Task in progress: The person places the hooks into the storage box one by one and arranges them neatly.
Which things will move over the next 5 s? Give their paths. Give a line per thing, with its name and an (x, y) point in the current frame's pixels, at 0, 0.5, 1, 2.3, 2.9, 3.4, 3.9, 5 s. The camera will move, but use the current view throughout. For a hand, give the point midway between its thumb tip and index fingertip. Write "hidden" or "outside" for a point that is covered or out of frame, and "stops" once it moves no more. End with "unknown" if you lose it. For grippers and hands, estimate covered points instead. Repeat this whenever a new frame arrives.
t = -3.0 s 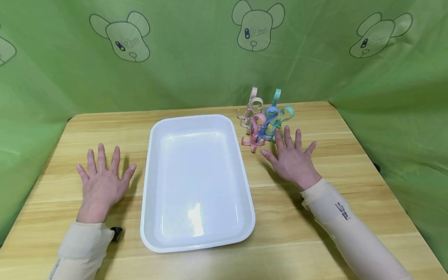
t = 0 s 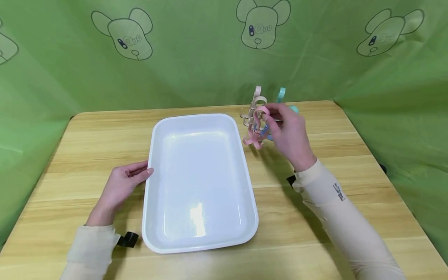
pink four-prong hook: (256, 128) (253, 125) (248, 121) (203, 131) (188, 138) stops
right hand: (275, 111) (269, 108) (260, 103) (212, 114) (196, 123) (194, 125) (201, 123) (267, 104)

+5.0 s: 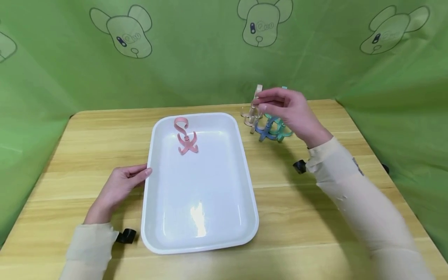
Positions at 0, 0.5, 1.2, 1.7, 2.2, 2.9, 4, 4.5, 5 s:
mint green four-prong hook: (282, 129) (282, 129) (284, 123) (285, 124) (290, 122) (304, 119) (266, 127) (243, 127) (224, 126)
right hand: (268, 103) (302, 97) (305, 107) (306, 111) (313, 106) (324, 100) (281, 106) (254, 107) (236, 107)

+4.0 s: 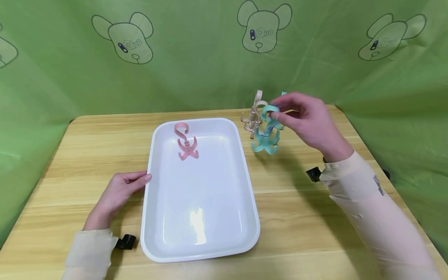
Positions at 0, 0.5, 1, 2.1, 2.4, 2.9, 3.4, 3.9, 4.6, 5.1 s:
mint green four-prong hook: (267, 131) (243, 132) (224, 131) (217, 139) stops
right hand: (282, 110) (254, 111) (236, 112) (231, 124) (230, 125) (232, 125) (249, 110) (273, 103) (290, 105) (290, 111)

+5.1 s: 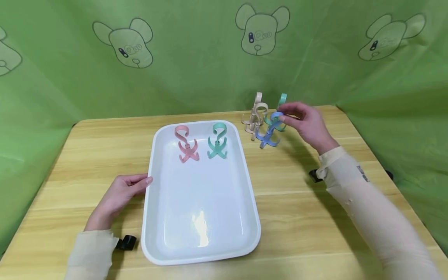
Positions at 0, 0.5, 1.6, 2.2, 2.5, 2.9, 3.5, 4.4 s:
blue four-prong hook: (270, 131) (270, 130) (278, 132) (274, 133) (271, 131) (261, 131) (232, 143) (196, 163)
right hand: (289, 113) (287, 116) (293, 116) (288, 115) (284, 113) (272, 112) (239, 123) (202, 150)

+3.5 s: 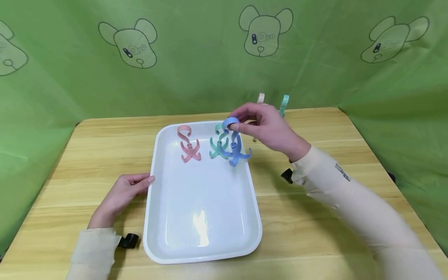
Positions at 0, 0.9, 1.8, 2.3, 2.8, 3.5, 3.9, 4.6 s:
blue four-prong hook: (234, 143) (199, 163) (188, 170) stops
right hand: (242, 124) (204, 150) (196, 157) (199, 155) (206, 151) (236, 128) (257, 115) (277, 103)

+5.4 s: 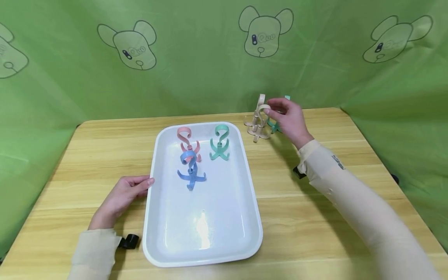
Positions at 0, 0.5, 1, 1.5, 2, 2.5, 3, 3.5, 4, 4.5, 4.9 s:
beige four-prong hook: (260, 124) (261, 125) (264, 125) (266, 126) (266, 132) (258, 137) (244, 141) (231, 152) (225, 159) (223, 164) (223, 167)
right hand: (277, 106) (277, 110) (281, 108) (283, 109) (282, 111) (272, 117) (257, 123) (242, 134) (237, 142) (235, 150) (235, 152)

